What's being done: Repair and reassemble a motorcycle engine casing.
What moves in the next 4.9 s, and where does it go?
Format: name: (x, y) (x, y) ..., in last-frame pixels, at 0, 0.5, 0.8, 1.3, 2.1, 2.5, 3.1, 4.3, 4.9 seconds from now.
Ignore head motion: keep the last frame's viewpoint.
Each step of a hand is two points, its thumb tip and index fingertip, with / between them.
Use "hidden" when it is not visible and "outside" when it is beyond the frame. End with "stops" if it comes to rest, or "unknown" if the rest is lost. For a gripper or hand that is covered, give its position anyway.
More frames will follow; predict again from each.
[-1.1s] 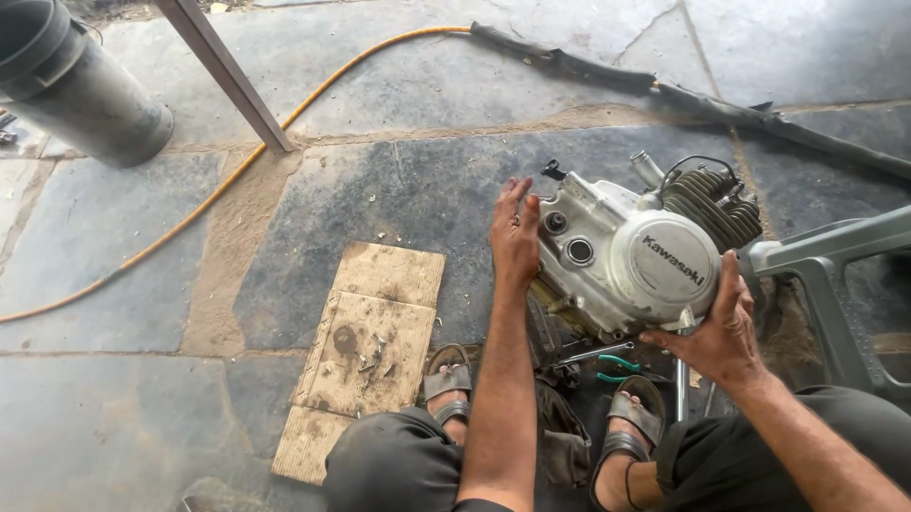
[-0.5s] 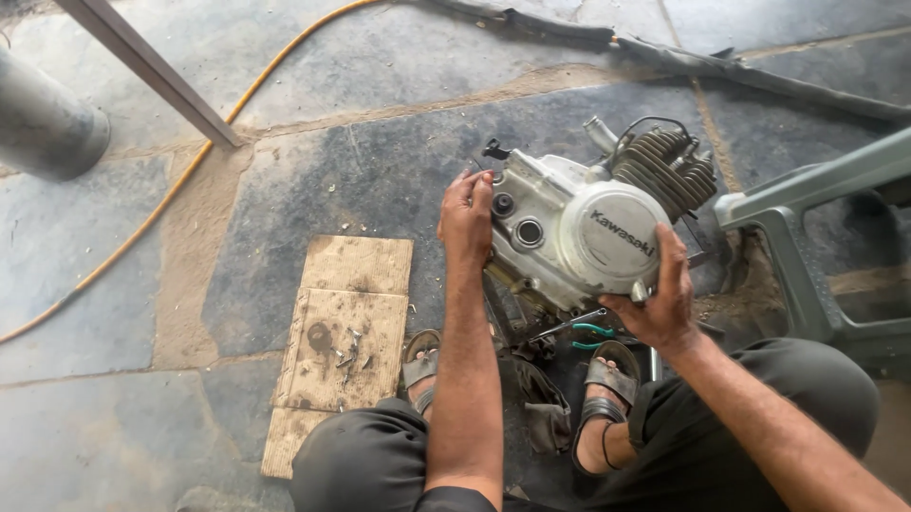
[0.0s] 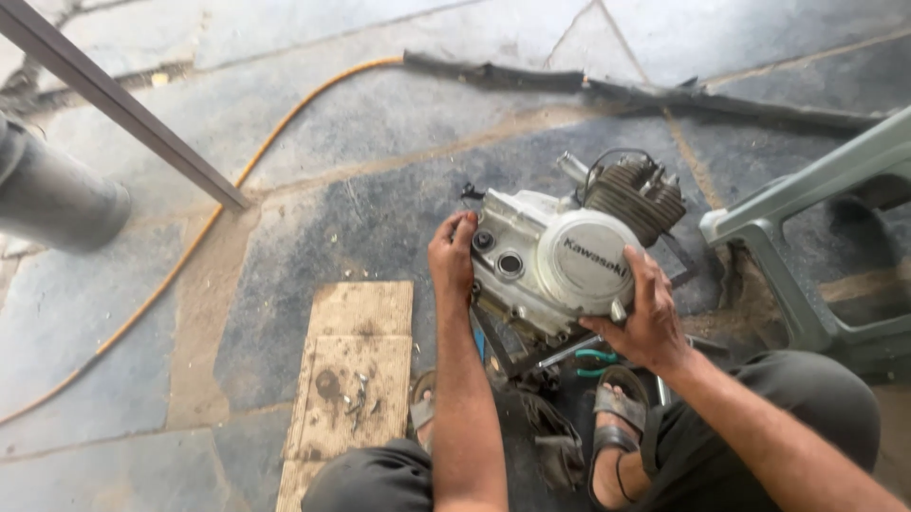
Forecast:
silver Kawasaki engine casing cover: (552, 267) (550, 269) (547, 274) (542, 269) (539, 273) (536, 267) (525, 269) (536, 266) (539, 267)
left hand: (472, 215)/(472, 213) (467, 219)/(467, 215) (465, 219)/(464, 217) (458, 217)/(458, 218) stops
right hand: (585, 321)/(634, 248) (569, 321)/(610, 239) (565, 321)/(599, 242) (566, 333)/(591, 244) (576, 342)/(590, 245) (575, 344)/(583, 249) (580, 341)/(581, 246) (568, 337)/(589, 243) (570, 335)/(629, 231)

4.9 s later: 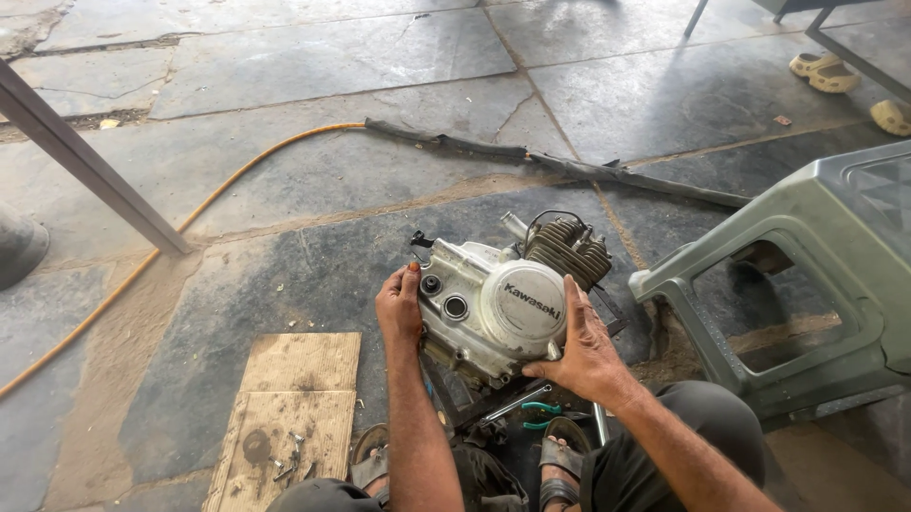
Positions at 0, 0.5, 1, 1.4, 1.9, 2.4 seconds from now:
left hand: (413, 265)/(416, 267) (415, 265)/(417, 265) (411, 256)/(418, 251) (415, 255)/(425, 249) (418, 252)/(421, 244) (411, 251)/(411, 243)
right hand: (526, 374)/(570, 273) (524, 374)/(562, 285) (520, 368)/(557, 281) (520, 363)/(556, 283) (520, 360)/(562, 274) (513, 358)/(553, 260)

